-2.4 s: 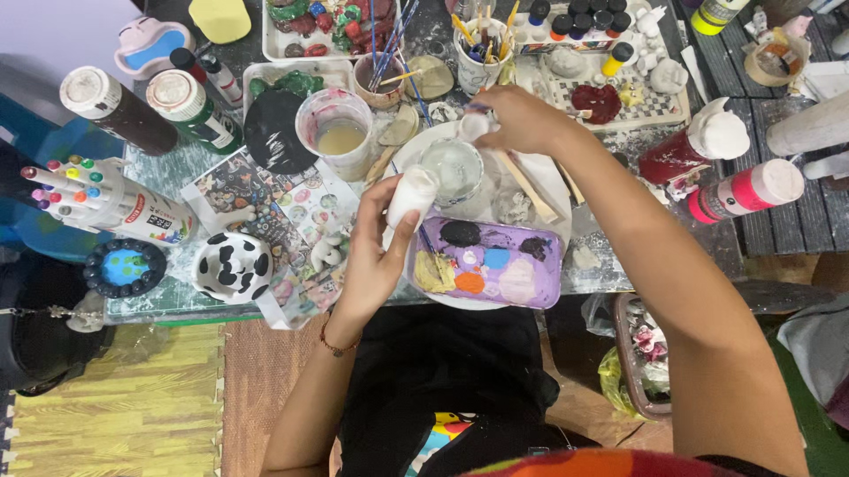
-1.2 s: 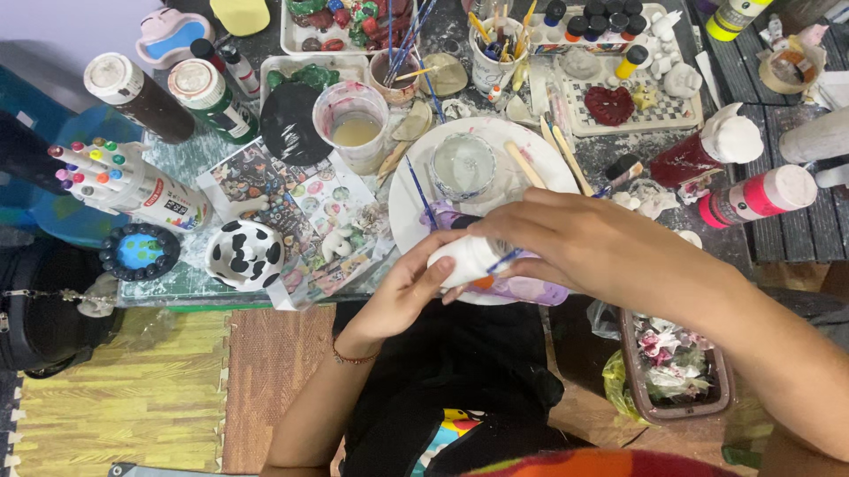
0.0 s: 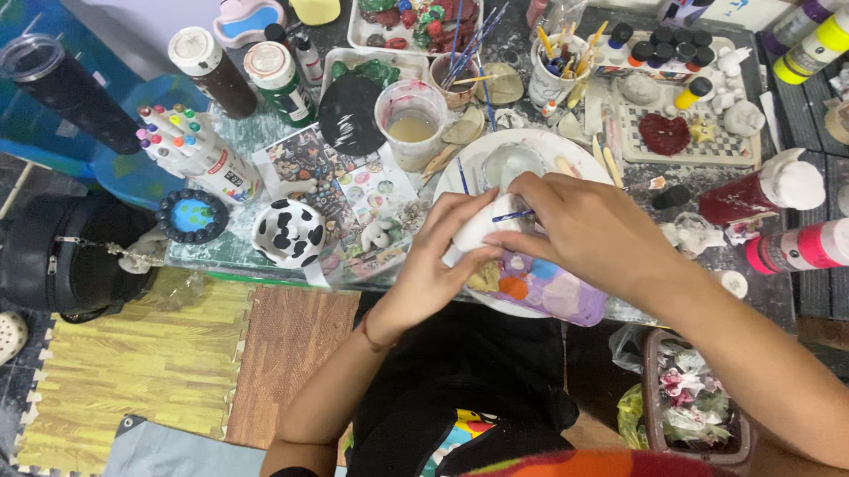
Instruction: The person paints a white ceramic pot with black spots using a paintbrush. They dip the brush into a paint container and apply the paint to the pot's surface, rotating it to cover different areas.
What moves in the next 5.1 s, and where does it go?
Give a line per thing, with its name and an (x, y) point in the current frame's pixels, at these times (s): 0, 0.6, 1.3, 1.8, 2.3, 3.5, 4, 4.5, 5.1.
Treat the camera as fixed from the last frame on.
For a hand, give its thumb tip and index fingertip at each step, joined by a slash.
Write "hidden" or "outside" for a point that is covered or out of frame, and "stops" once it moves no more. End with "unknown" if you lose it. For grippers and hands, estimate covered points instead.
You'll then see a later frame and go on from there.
small white paint bottle: (483, 228) (369, 196) (374, 190) stops
white bottle cap: (511, 212) (370, 183) (373, 178) stops
blue paintbrush with white paint specks: (517, 215) (604, 314) (449, 90) (603, 169) (611, 305) (602, 323) (602, 321) (605, 321) (593, 298)
left hand: (494, 258)/(492, 197) (388, 200)/(349, 162) (403, 177)/(397, 137) (454, 199)/(451, 176) (460, 218)/(463, 197) (464, 219)/(471, 200) stops
right hand: (502, 244)/(523, 195) (640, 363)/(586, 294) (412, 92)/(424, 95) (646, 148)/(617, 169) (631, 306)/(643, 313) (612, 322)/(627, 323) (606, 321)/(621, 321) (608, 319)/(623, 317) (584, 289)/(593, 294)

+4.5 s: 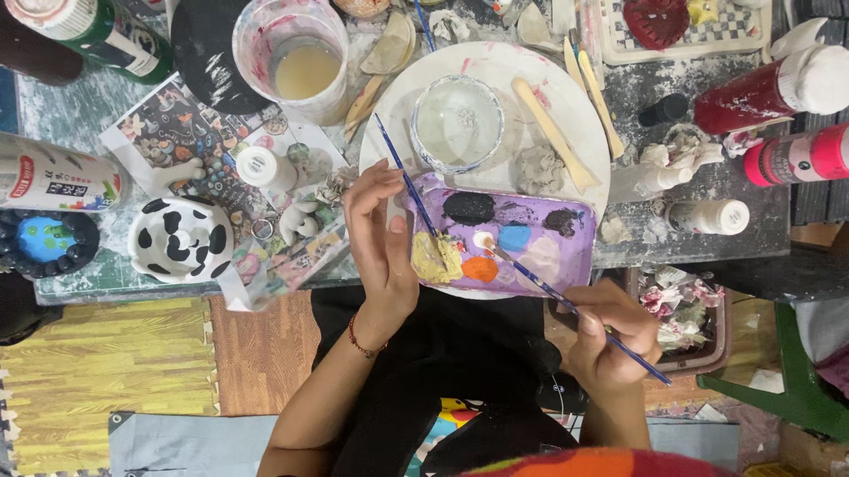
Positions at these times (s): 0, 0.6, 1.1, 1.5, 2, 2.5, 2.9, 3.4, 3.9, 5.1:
blue paintbrush with white paint specks: (578, 311) (564, 292) (570, 282) (564, 276) (561, 275) (546, 272) stops
right hand: (583, 311)/(599, 304) (552, 282)/(563, 284) (560, 268)/(577, 266) (550, 264)/(566, 265) (544, 260)/(562, 259) (531, 260)/(544, 264) (536, 254)/(550, 258) stops

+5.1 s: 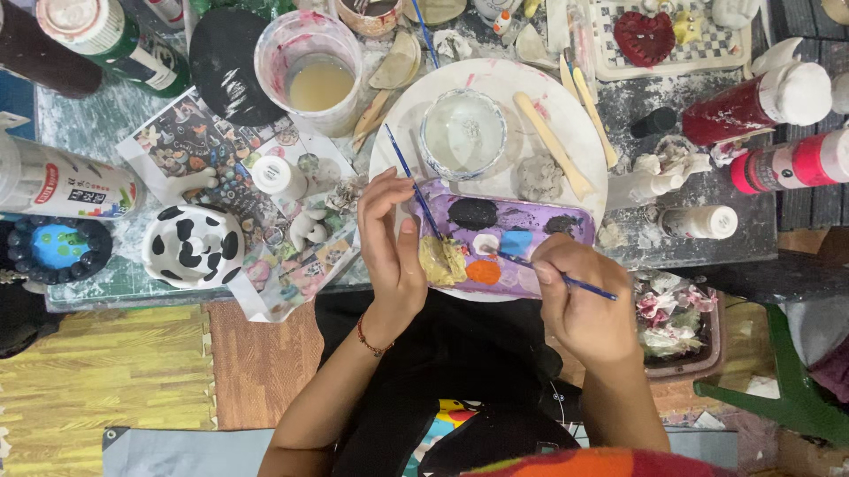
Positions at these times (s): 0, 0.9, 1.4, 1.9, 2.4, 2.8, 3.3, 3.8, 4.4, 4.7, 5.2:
blue paintbrush with white paint specks: (550, 272) (556, 270) (559, 270) (552, 266) (552, 267) (549, 266) (553, 267) (574, 278) (572, 289) (567, 293) (563, 286)
right hand: (539, 255)/(550, 262) (545, 253)/(554, 258) (548, 253)/(560, 258) (541, 251)/(554, 259) (542, 252)/(551, 260) (536, 251)/(546, 256) (538, 250)/(546, 255) (576, 267)/(586, 267) (575, 282)/(572, 284) (566, 282)/(568, 279) (561, 273)/(567, 274)

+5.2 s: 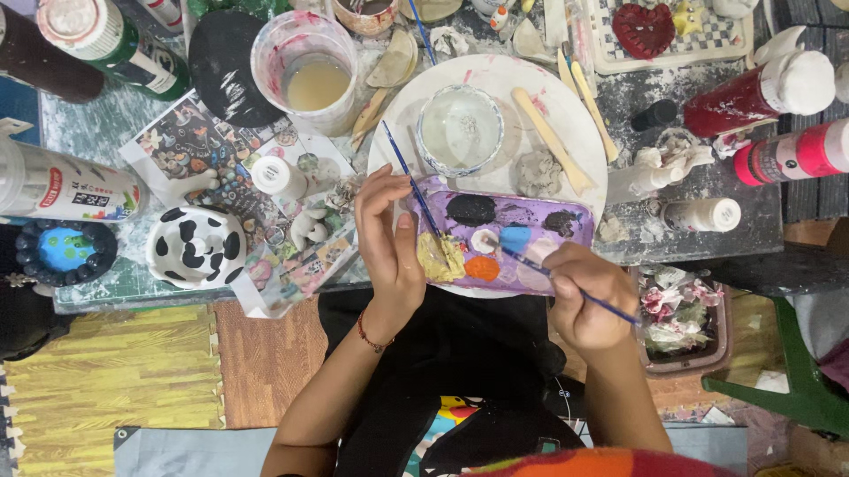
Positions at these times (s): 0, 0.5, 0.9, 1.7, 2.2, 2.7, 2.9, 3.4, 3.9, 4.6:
blue paintbrush with white paint specks: (561, 281) (557, 282) (553, 282) (553, 277) (548, 276) (561, 280) (553, 276) (565, 284) (569, 293) (569, 298)
right hand: (558, 267)/(565, 268) (547, 270)/(555, 272) (546, 270)/(556, 273) (540, 262)/(551, 275) (539, 261)/(548, 272) (551, 263)/(555, 271) (543, 262)/(553, 269) (567, 270)/(565, 278) (578, 302)/(585, 288) (577, 306)/(580, 291)

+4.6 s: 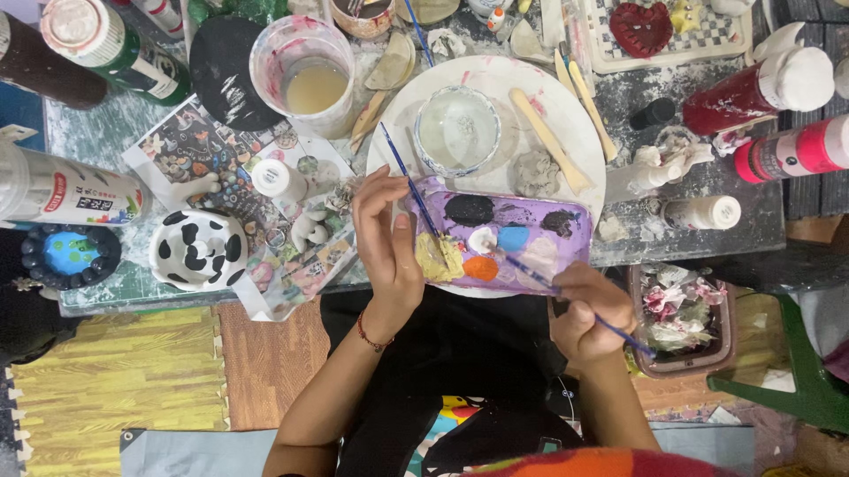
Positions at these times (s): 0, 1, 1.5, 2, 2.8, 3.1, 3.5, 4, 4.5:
right hand: (578, 305)/(582, 290) (571, 296)/(573, 287) (575, 305)/(576, 292) (582, 306)/(585, 295) (590, 309)/(599, 293) (585, 305)/(594, 293) (577, 305)/(587, 291) (587, 306)/(593, 291) (578, 305)/(578, 292)

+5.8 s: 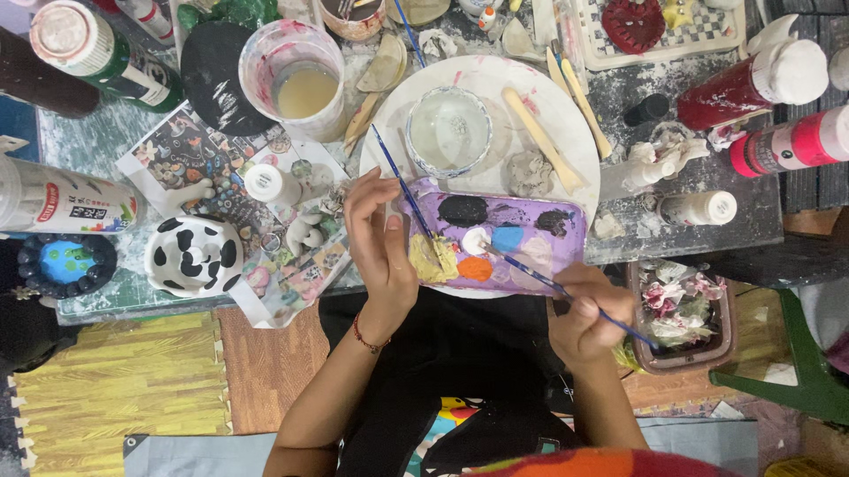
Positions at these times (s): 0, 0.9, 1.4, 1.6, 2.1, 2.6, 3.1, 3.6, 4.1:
right hand: (579, 303)/(585, 289) (581, 311)/(582, 298) (592, 312)/(591, 300) (584, 312)/(585, 300) (582, 320)/(573, 306) (584, 316)/(579, 303) (590, 314)/(587, 300) (591, 315)/(586, 299) (588, 308)/(589, 295)

